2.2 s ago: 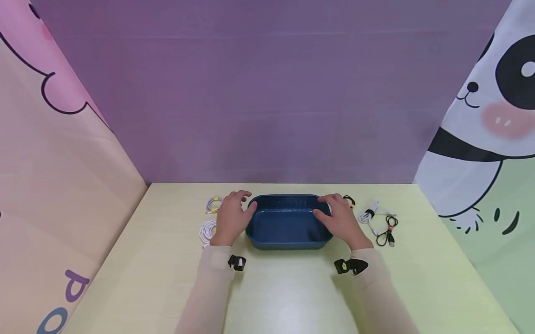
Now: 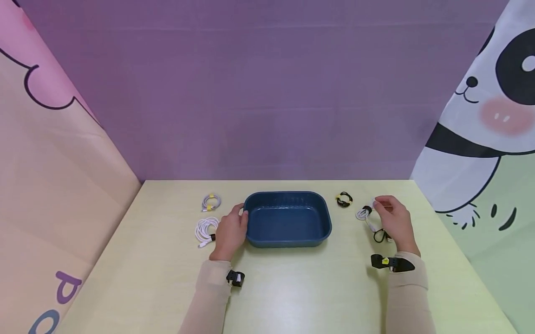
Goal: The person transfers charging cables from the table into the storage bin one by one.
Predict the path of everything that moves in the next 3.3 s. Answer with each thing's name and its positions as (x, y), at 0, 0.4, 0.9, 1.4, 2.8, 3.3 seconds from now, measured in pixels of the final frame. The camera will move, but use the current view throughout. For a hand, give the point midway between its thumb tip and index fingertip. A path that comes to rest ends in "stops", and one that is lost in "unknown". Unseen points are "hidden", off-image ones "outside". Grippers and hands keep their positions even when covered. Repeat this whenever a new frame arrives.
black cable with red tie: (383, 233) (383, 233) (383, 233) (384, 225) (381, 224) (384, 219)
right hand: (365, 199) (372, 204) (382, 216) (378, 224) (379, 223) (382, 220)

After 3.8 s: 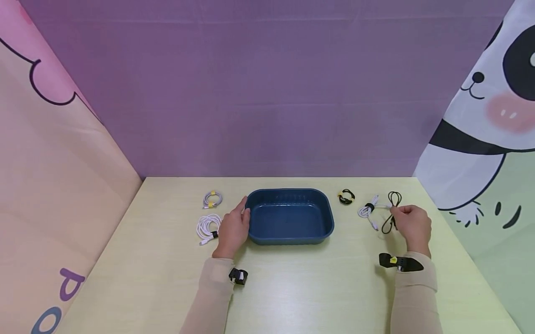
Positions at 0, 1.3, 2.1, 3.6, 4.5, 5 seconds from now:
black cable with red tie: (392, 211) (378, 202) (373, 201) (362, 200) (355, 200) (351, 200)
right hand: (384, 210) (370, 200) (365, 198) (353, 198) (347, 199) (345, 199)

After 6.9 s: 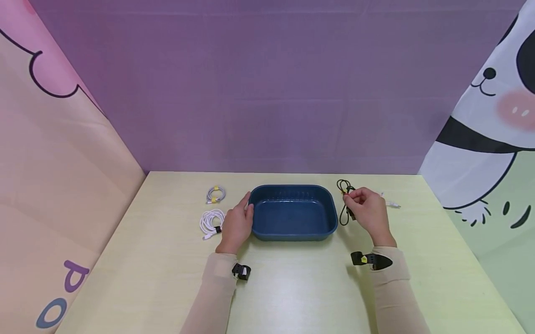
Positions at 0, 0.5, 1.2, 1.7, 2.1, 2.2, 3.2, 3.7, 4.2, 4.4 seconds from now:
black cable with red tie: (344, 199) (342, 198) (336, 198) (330, 198) (328, 198) (328, 198) (321, 203) stops
right hand: (337, 198) (335, 198) (328, 197) (322, 199) (320, 199) (319, 199) (312, 204) stops

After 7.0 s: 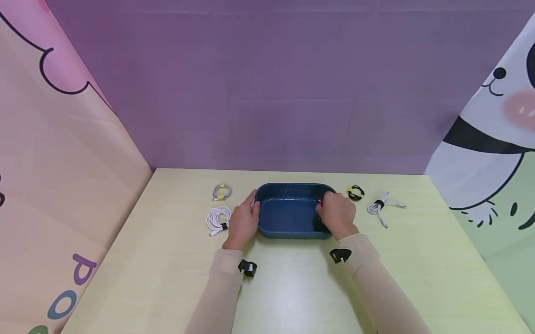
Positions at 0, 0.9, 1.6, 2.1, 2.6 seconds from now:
right hand: (313, 208) (313, 209) (313, 209) (314, 200) (336, 191)

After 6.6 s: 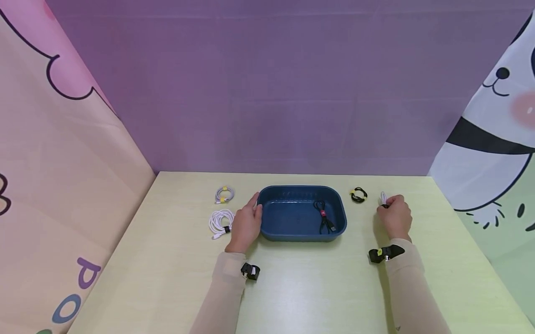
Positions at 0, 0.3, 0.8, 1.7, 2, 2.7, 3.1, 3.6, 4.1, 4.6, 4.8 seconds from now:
small white cable with black strap: (384, 203) (383, 203) (382, 201) (386, 196) (383, 195) (380, 192) (378, 192) (377, 192) (374, 190) (370, 189) (369, 188)
right hand: (375, 205) (373, 204) (372, 201) (376, 195) (373, 194) (370, 192) (368, 191) (367, 190) (365, 190) (361, 189) (360, 189)

